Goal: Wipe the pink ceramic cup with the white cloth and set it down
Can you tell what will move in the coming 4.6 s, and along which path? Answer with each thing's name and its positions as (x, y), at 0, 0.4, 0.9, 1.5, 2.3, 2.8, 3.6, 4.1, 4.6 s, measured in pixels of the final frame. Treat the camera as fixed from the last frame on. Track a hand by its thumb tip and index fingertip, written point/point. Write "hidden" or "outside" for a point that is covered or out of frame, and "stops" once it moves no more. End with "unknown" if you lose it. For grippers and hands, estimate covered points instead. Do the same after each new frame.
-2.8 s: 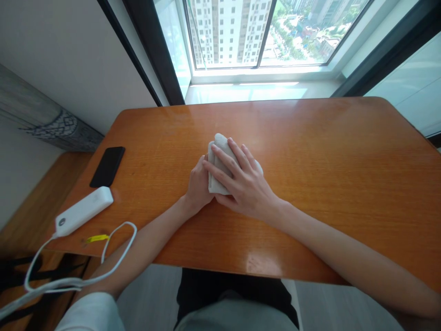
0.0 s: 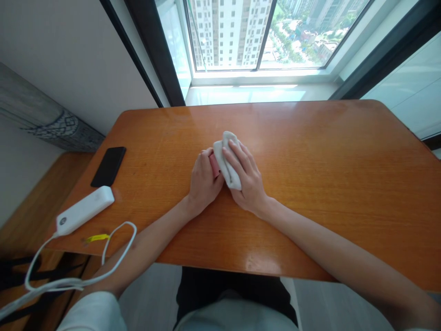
white cloth: (228, 160) (234, 157) (226, 164) (241, 156) (229, 165) (238, 154) (235, 157) (220, 171) (236, 158)
right hand: (228, 175)/(222, 149) (232, 169)/(230, 141) (223, 182)/(215, 156) (243, 153)/(230, 150) (221, 185)/(206, 166) (242, 160)/(232, 144) (236, 169)/(231, 146) (217, 193)/(205, 168) (239, 165)/(230, 145)

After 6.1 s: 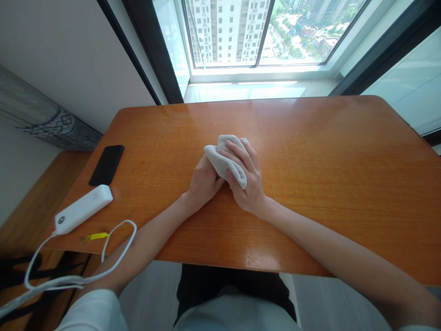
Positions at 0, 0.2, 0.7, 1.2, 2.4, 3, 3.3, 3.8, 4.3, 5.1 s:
white cloth: (227, 159) (237, 155) (244, 151) (219, 170) (243, 151) (225, 161) (223, 162) (228, 157) (245, 151) (233, 156)
left hand: (228, 169)/(223, 165) (228, 169)/(221, 153) (227, 168)/(218, 152) (227, 171)/(223, 163) (224, 168)/(217, 152) (225, 170)/(225, 165) (227, 168)/(225, 161) (227, 169)/(220, 159) (228, 167)/(220, 152) (229, 169)/(222, 158)
right hand: (229, 174)/(220, 152) (239, 161)/(233, 140) (248, 146)/(236, 146) (214, 192)/(201, 169) (246, 151)/(233, 151) (223, 179)/(215, 154) (220, 182)/(211, 157) (231, 170)/(223, 146) (247, 147)/(236, 156) (236, 165)/(229, 144)

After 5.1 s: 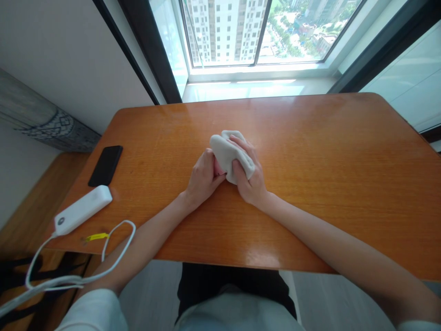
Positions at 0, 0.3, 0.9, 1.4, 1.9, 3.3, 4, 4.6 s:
white cloth: (231, 154) (242, 151) (215, 174) (235, 153) (242, 151) (233, 155) (230, 156) (236, 154)
left hand: (228, 168)/(221, 157) (227, 168)/(220, 152) (232, 183)/(228, 163) (226, 168)/(219, 153) (226, 166)/(220, 152) (223, 165)/(217, 152) (222, 165)/(217, 152) (227, 169)/(220, 151)
right hand: (234, 163)/(227, 143) (246, 145)/(235, 153) (212, 194)/(194, 174) (239, 157)/(231, 140) (245, 148)/(233, 153) (235, 164)/(227, 143) (233, 161)/(227, 140) (237, 162)/(235, 137)

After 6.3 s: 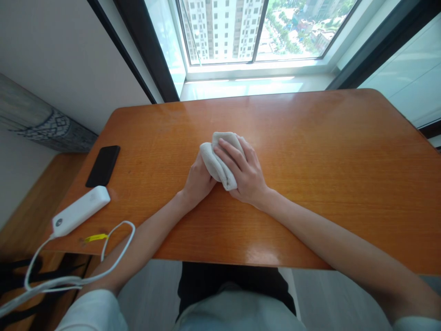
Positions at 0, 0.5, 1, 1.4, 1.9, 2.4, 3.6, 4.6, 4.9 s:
white cloth: (221, 159) (232, 154) (242, 149) (222, 158) (228, 156) (241, 150) stops
left hand: (222, 166)/(220, 162) (222, 168)/(219, 152) (221, 167)/(216, 150) (219, 165)/(217, 159) (220, 166)/(219, 155) (221, 165)/(216, 151) stops
right hand: (220, 180)/(212, 151) (234, 160)/(227, 139) (245, 143)/(229, 148) (221, 177)/(212, 151) (229, 165)/(222, 142) (245, 146)/(231, 146) (246, 145)/(231, 141) (245, 144)/(231, 146) (243, 149)/(232, 142)

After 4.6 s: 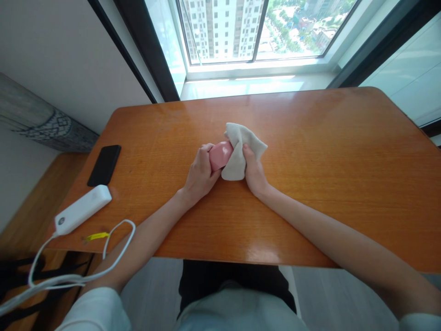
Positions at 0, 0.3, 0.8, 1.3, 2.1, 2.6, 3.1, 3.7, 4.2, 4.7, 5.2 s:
pink ceramic cup: (220, 155) (219, 157) (218, 156) (218, 155) (220, 155) (221, 156) (220, 158) (221, 160) (222, 162) (232, 159) hidden
white cloth: (241, 149) (240, 150) (218, 162) (239, 149) (218, 164) (242, 149) (238, 152) (224, 157) (247, 139) (238, 148) (228, 159)
left hand: (221, 165)/(216, 148) (220, 164)/(215, 149) (222, 166)/(219, 160) (221, 164)/(214, 148) (222, 166)/(221, 157) (221, 164)/(214, 149) (224, 167)/(220, 151) (231, 173)/(223, 163) (229, 175)/(221, 146) (228, 174)/(221, 154) (232, 168)/(228, 158)
right hand: (245, 142)/(231, 144) (243, 147)/(232, 141) (216, 180)/(204, 155) (243, 146)/(228, 143) (214, 183)/(200, 158) (246, 140)/(232, 143) (239, 156)/(234, 138) (221, 169)/(210, 155) (255, 125)/(243, 128) unknown

